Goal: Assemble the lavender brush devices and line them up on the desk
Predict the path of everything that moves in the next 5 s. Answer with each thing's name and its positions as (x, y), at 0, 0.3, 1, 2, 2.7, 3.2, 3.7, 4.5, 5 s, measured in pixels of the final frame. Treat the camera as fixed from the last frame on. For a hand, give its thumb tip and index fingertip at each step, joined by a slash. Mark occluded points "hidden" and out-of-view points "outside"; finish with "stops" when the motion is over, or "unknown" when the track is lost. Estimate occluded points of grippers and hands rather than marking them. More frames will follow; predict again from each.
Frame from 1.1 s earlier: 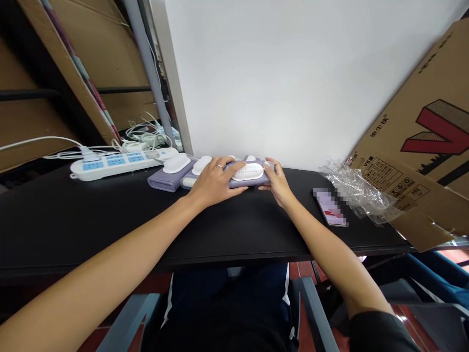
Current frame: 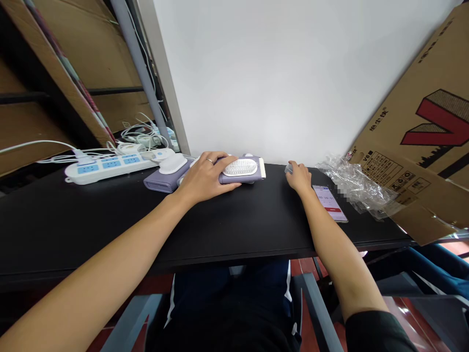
lavender perforated brush body: (241, 174) (242, 175) (249, 175) (249, 167) (243, 174) (241, 175) (245, 177) (244, 174) (245, 173)
white oval brush head: (240, 168) (242, 168) (252, 168) (248, 180) (244, 187) (243, 188) (244, 190) (241, 187) (241, 186)
clear plastic cap: (289, 168) (289, 172) (294, 176) (294, 176) (294, 176) (294, 176) (294, 176) hidden hidden
small white roller: (262, 167) (262, 168) hidden hidden (259, 171) (259, 171) (268, 160) (285, 176) (290, 177)
left hand: (237, 183)/(237, 159) (237, 183)/(237, 161) (242, 184)/(241, 154) (239, 186)/(248, 167) (241, 189)/(249, 167) (240, 189)/(250, 169) (244, 193)/(250, 168) (242, 191)/(244, 163) (242, 191)/(244, 162)
right hand: (289, 172)/(290, 162) (286, 172)/(291, 164) (267, 158)/(264, 163) (268, 165)/(260, 160) (255, 173)/(248, 167) (258, 174)/(248, 168) (265, 159)/(263, 161) (281, 176)/(287, 174) (295, 165)/(295, 173)

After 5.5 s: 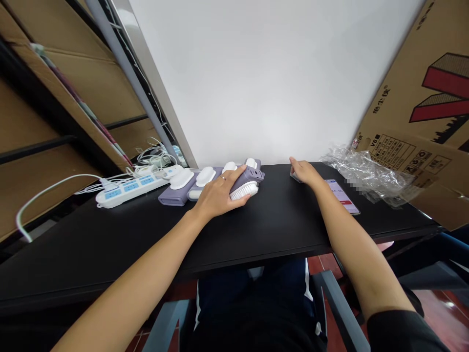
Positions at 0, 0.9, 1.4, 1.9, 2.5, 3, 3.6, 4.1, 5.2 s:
lavender perforated brush body: (246, 178) (243, 177) (235, 184) (234, 178) (230, 179) (230, 178) (230, 179) (229, 177) (211, 168)
white oval brush head: (245, 191) (244, 189) (231, 177) (233, 176) (228, 177) (228, 176) (229, 177) (228, 175) (208, 167)
lavender end cap: hidden hidden (247, 199) (256, 181) (254, 180) (255, 181) (255, 181) (255, 180) (276, 162)
left hand: (247, 194)/(244, 166) (247, 194)/(239, 161) (229, 167)/(214, 163) (218, 160)/(219, 162) (213, 158)/(215, 169) (211, 158)/(215, 169) (214, 157)/(218, 169) (213, 156)/(218, 169) (191, 152)/(199, 162)
right hand: (290, 157)/(291, 175) (260, 171)/(256, 165) (239, 206)/(239, 168) (250, 178)/(251, 166) (252, 180)/(249, 166) (251, 181)/(248, 167) (252, 181)/(247, 168) (252, 181)/(247, 166) (276, 160)/(275, 151)

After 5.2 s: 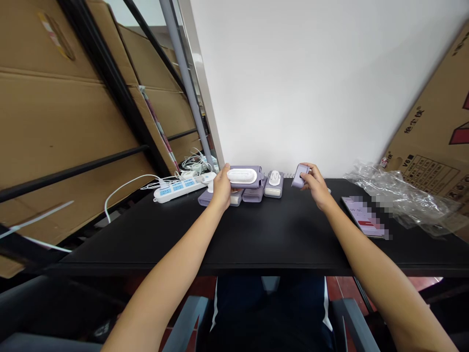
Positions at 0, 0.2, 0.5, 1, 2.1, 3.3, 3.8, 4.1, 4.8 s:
lavender perforated brush body: (244, 177) (244, 177) (249, 181) (281, 207) (284, 210) stops
white oval brush head: (242, 176) (242, 176) (248, 179) (283, 199) stops
lavender end cap: (300, 176) (316, 169) (336, 167) (327, 170) (296, 181) (289, 186) (291, 187) (294, 187) (327, 175)
metal coil spring: (284, 176) (297, 172) (316, 162) (307, 169) (275, 180) (276, 189) (278, 189) (276, 191) hidden
small lavender slotted plate: hidden hidden (301, 160) (291, 169) (254, 182) (260, 191) hidden hidden hidden
left hand: (229, 162)/(233, 171) (229, 163)/(234, 171) (236, 166)/(239, 174) (266, 192)/(262, 198) (252, 175)/(260, 179) (268, 194)/(270, 182) (267, 190)/(271, 189) (270, 191)/(270, 197) (260, 187)/(258, 186)
right hand: (301, 174)/(300, 166) (317, 167)/(317, 159) (337, 162)/(338, 158) (328, 165)/(326, 164) (294, 187)/(292, 171) (288, 186)/(284, 176) (290, 191)/(285, 175) (292, 189)/(286, 176) (325, 175)/(327, 166)

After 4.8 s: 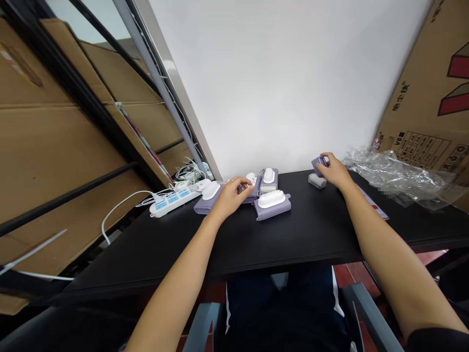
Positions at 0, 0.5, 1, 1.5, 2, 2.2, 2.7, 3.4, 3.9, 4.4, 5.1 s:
lavender perforated brush body: (273, 207) (273, 207) (273, 207) (273, 207) (273, 207) (273, 207) (273, 207) (268, 224) (278, 203) (277, 192) (272, 193)
white oval brush head: (271, 198) (271, 198) (271, 198) (271, 198) (271, 198) (271, 198) (271, 198) (266, 213) (276, 193) hidden hidden
lavender end cap: (320, 164) (323, 171) (325, 176) stops
small lavender slotted plate: hidden hidden hidden hidden (267, 197) (267, 197) (289, 190) (303, 185) stops
left hand: (253, 186)/(251, 185) (255, 190)/(256, 184) (262, 194)/(263, 185) (255, 196)/(262, 193) (258, 202)/(268, 204) (255, 192)/(266, 192) (259, 193)/(267, 192) (258, 193)/(265, 191) (268, 198)/(264, 194) (269, 199)/(259, 173) (267, 204)/(265, 180)
right hand: (318, 164)/(320, 155) (320, 170)/(322, 167) (278, 178)/(277, 182) (304, 167)/(310, 176) (282, 186)/(278, 186) (273, 195)/(269, 198) (285, 190)/(290, 195) (271, 225)/(262, 209) (274, 200)/(278, 196) (280, 180)/(274, 190) (278, 179)/(274, 198)

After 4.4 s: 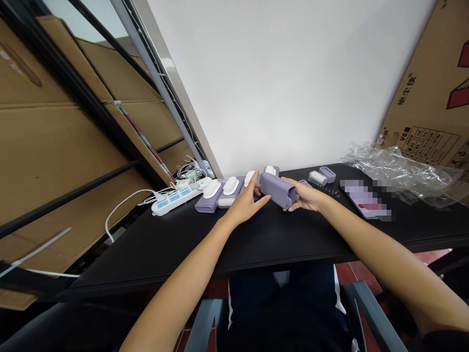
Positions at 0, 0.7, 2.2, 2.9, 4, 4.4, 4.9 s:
lavender perforated brush body: (277, 191) (272, 191) (274, 190) (261, 192) (264, 192) stops
white oval brush head: hidden hidden (273, 174) (272, 186) (274, 186) (272, 187) (274, 191)
left hand: (269, 197)/(259, 171) (268, 203)/(265, 178) (267, 192)/(263, 168) (274, 200)/(261, 171) (276, 201)/(268, 177) stops
right hand: (281, 178)/(275, 188) (278, 177)/(275, 197) (274, 181)/(268, 181) (266, 190)/(269, 175) (267, 188)/(268, 176) (272, 194)/(268, 181) (277, 188)/(276, 192)

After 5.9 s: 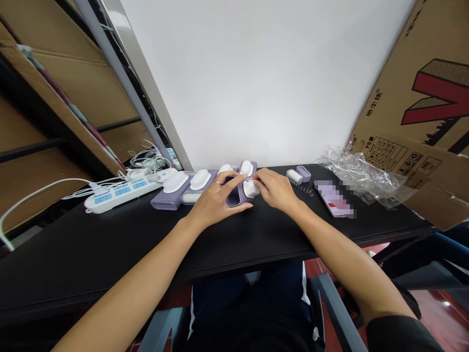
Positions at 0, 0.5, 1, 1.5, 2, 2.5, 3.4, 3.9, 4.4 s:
lavender perforated brush body: (237, 192) (233, 191) (232, 196) (236, 192) (232, 193) (218, 179) (242, 185) (283, 174) (285, 178)
white oval brush head: (250, 189) (247, 189) (247, 198) (249, 193) (248, 192) (291, 155) (306, 169) stops
left hand: (248, 202)/(248, 175) (246, 203)/(240, 170) (241, 197)/(231, 164) (245, 198)/(235, 162) (241, 195)/(236, 163) (216, 168)/(221, 163) (238, 181)/(230, 175) (218, 169)/(221, 170) (222, 172)/(225, 173)
right hand: (256, 181)/(253, 184) (251, 200)/(244, 184) (246, 209)/(244, 194) (246, 202)/(244, 191) (245, 197)/(240, 186) (288, 162)/(291, 158) (250, 179)/(251, 171) (285, 167)/(289, 167) (290, 170)/(293, 168)

